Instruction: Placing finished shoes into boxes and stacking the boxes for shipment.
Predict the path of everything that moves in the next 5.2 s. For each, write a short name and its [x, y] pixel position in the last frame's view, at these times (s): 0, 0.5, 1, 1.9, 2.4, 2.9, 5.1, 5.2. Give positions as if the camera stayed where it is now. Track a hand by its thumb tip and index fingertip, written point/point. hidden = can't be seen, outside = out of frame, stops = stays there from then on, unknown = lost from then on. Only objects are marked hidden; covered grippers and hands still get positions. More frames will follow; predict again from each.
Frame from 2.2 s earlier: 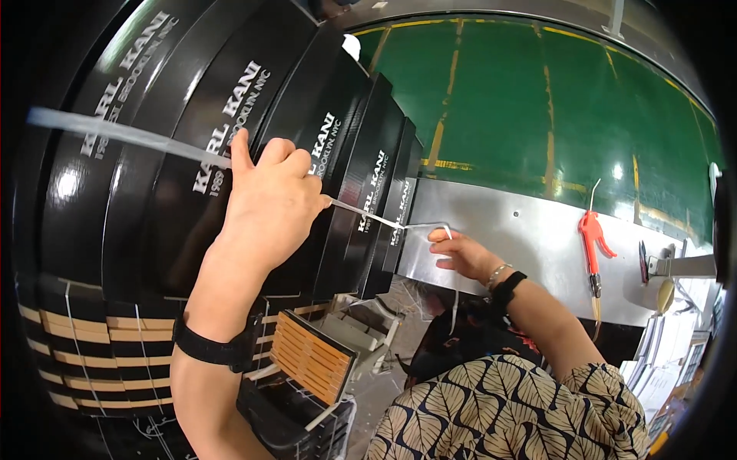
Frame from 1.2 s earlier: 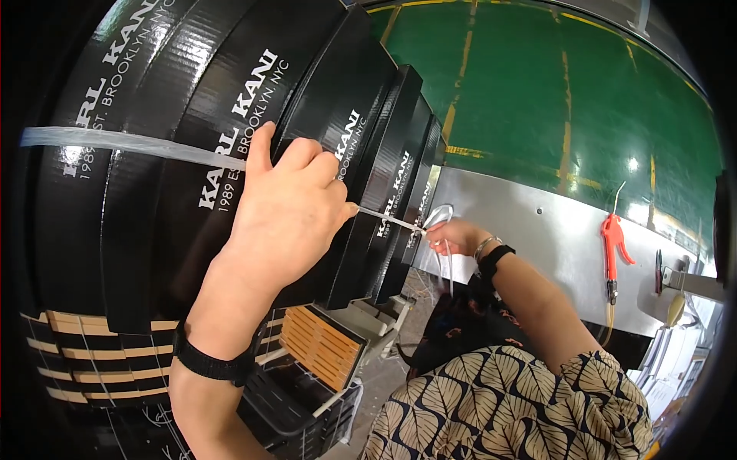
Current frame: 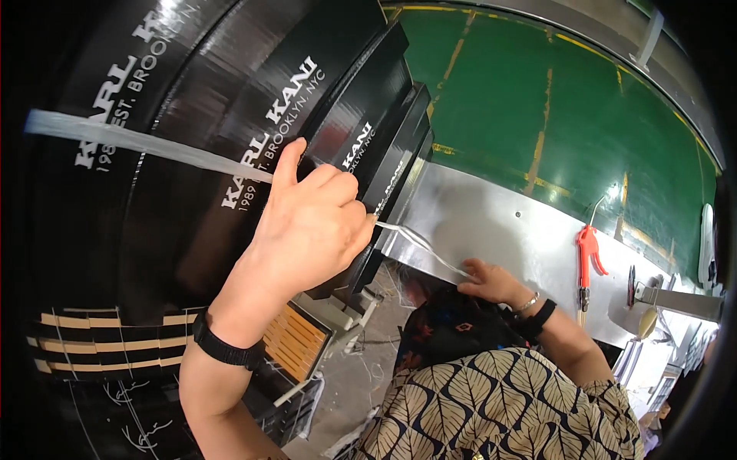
white plastic strap: [378, 223] [330, 339] [313, 379] [349, 346] [350, 292] [324, 339] hidden hidden
right hand: [466, 286]/[469, 270] [522, 278]/[521, 274] [453, 294]/[450, 289] [472, 275]/[469, 278] [485, 230]/[487, 234] [460, 267]/[462, 269] [262, 380]/[265, 382] [256, 382]/[258, 384]

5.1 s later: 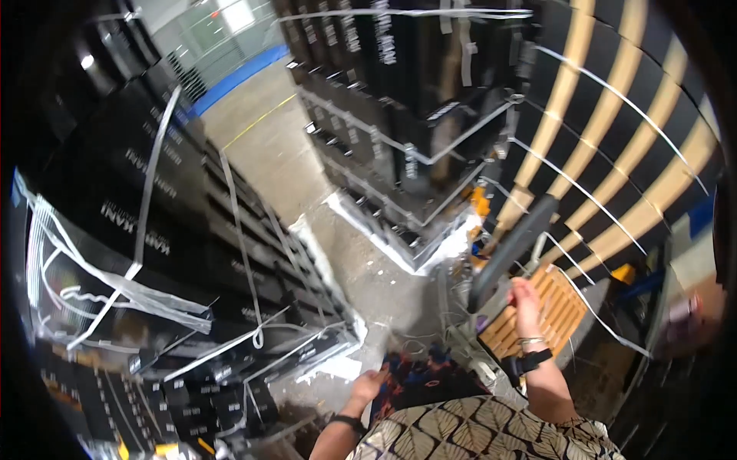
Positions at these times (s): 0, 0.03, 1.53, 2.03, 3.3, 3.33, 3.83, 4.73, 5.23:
left hand: [379, 378]/[377, 380] [386, 375]/[382, 375] [294, 294]/[286, 296] [287, 313]/[276, 315] [215, 310]/[211, 312] [214, 311]/[210, 313] [179, 276]/[165, 276] [275, 192]/[281, 188] [331, 157]/[339, 153]
right hand: [514, 288]/[509, 290] [516, 280]/[511, 280] [177, 133]/[172, 125] [176, 103]/[182, 96] [117, 169]/[114, 168] [116, 168]/[114, 168] [130, 167]/[126, 161] [316, 170]/[319, 173] [373, 212]/[377, 222]

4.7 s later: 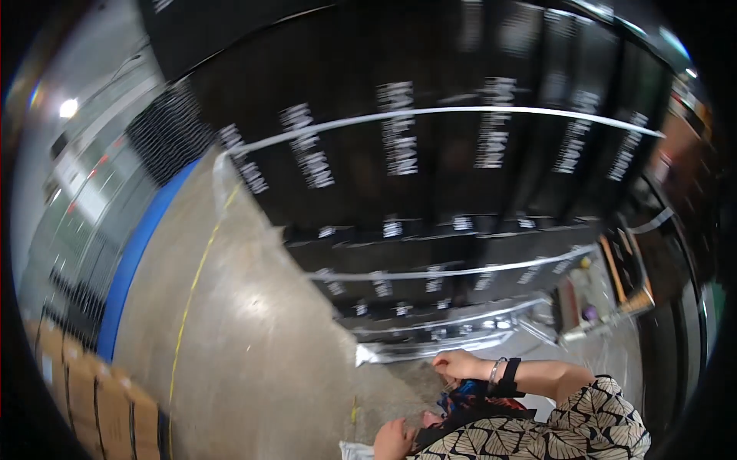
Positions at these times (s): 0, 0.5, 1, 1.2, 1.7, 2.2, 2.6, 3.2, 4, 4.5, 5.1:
left hand: [414, 431]/[407, 420] [472, 349]/[470, 337] [582, 189]/[583, 171] [613, 189]/[610, 168] [611, 307]/[623, 297] [612, 347]/[621, 343] [617, 336]/[618, 330] [656, 300]/[657, 297] [661, 303]/[660, 301] [680, 350]/[680, 347] [681, 316]/[681, 313]
right hand: [434, 371]/[431, 369] [515, 347]/[513, 349] [552, 336]/[546, 341] [562, 348]/[556, 350] [552, 393]/[545, 396] [552, 430]/[547, 432] [595, 434]/[594, 433] [633, 402]/[632, 402] [650, 396]/[649, 395] [638, 447]/[639, 445] [662, 396]/[661, 396]

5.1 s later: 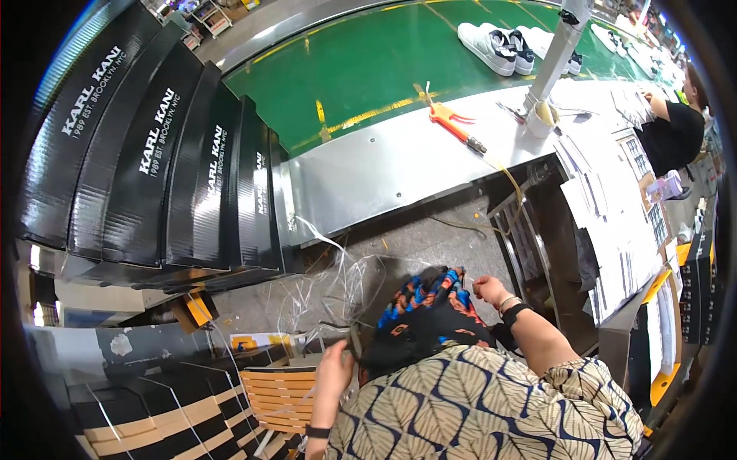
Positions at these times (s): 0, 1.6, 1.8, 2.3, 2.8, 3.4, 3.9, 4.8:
black Karl Kani shoe box: hidden hidden hidden [361, 57] [381, 40] [381, 38] [376, 40] [365, 50]
barcode label: hidden hidden hidden [487, 60] [437, 6] [428, 24] [424, 26] [415, 32]
right hand: [473, 287]/[471, 287] [453, 125]/[450, 126] [476, 89]/[475, 85] [494, 62]/[494, 59] outside [442, 15]/[442, 8] [439, 20]/[438, 12] [418, 27]/[424, 6]

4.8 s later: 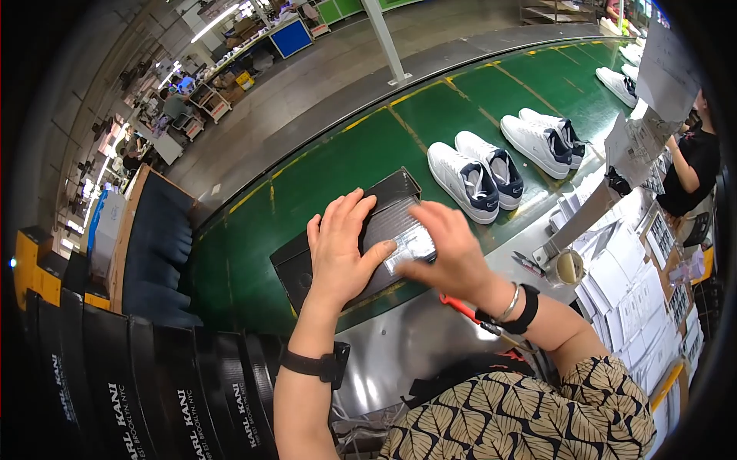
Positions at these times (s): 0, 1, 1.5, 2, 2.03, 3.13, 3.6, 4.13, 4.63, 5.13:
red air blow gun: [456, 305] [504, 195] [529, 232] [527, 248] stops
black Karl Kani shoe box: [355, 245] [376, 218] [377, 217] [371, 220] [368, 219] [360, 194] stops
black Karl Kani shoe box: hidden hidden hidden hidden hidden [56, 373] [134, 281] [309, 167] [414, 210] [416, 198]
pair of white sneakers: [476, 176] [476, 176] [476, 176] [459, 182] [459, 183] [316, 205] [307, 216] stops
barcode label: [410, 247] [410, 255] [421, 267] hidden hidden hidden [364, 243] hidden hidden hidden
barcode label: hidden hidden hidden hidden hidden hidden hidden hidden [562, 162] [515, 114]
left hand: [394, 252]/[371, 201] [381, 245]/[372, 224] [400, 291]/[407, 266] [398, 302]/[398, 270] [395, 299]/[396, 267] unknown
right hand: [413, 245]/[418, 204] [495, 213]/[502, 195] [517, 248]/[530, 228] [485, 218]/[475, 206] [485, 217]/[476, 207] [327, 227]/[321, 224] [442, 204]/[439, 192] [542, 166]/[555, 162] [548, 159]/[558, 163] [517, 126]/[523, 116]

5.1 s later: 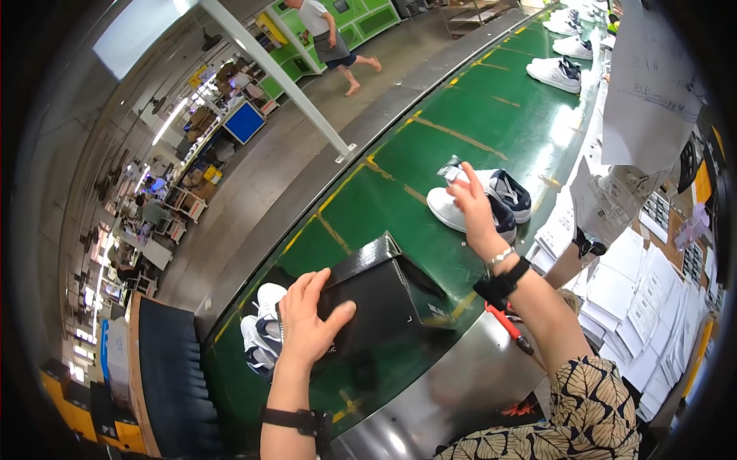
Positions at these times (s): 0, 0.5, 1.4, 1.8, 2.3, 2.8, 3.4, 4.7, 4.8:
black Karl Kani shoe box: [368, 305] [364, 327] [372, 345] [368, 348] [365, 351] [361, 354] [349, 358] [297, 357] [310, 330]
barcode label: [453, 171] [394, 264] [405, 325] [407, 331] [408, 337] [400, 344] [388, 349] [317, 345] [332, 332]
left hand: [347, 305]/[321, 277] [338, 319]/[330, 298] [402, 337]/[389, 348] [404, 345]/[389, 357] [401, 352]/[385, 364] [395, 355]/[379, 368] [366, 356]/[349, 354] [275, 342]/[255, 332] [286, 330]/[270, 317]
right hand: [457, 188]/[464, 167] [415, 342]/[412, 273] [416, 306]/[401, 260] [421, 316]/[396, 270] [410, 319]/[393, 287] [404, 326]/[392, 297] [392, 326]/[382, 288] [487, 269]/[484, 252] [495, 263]/[488, 247]

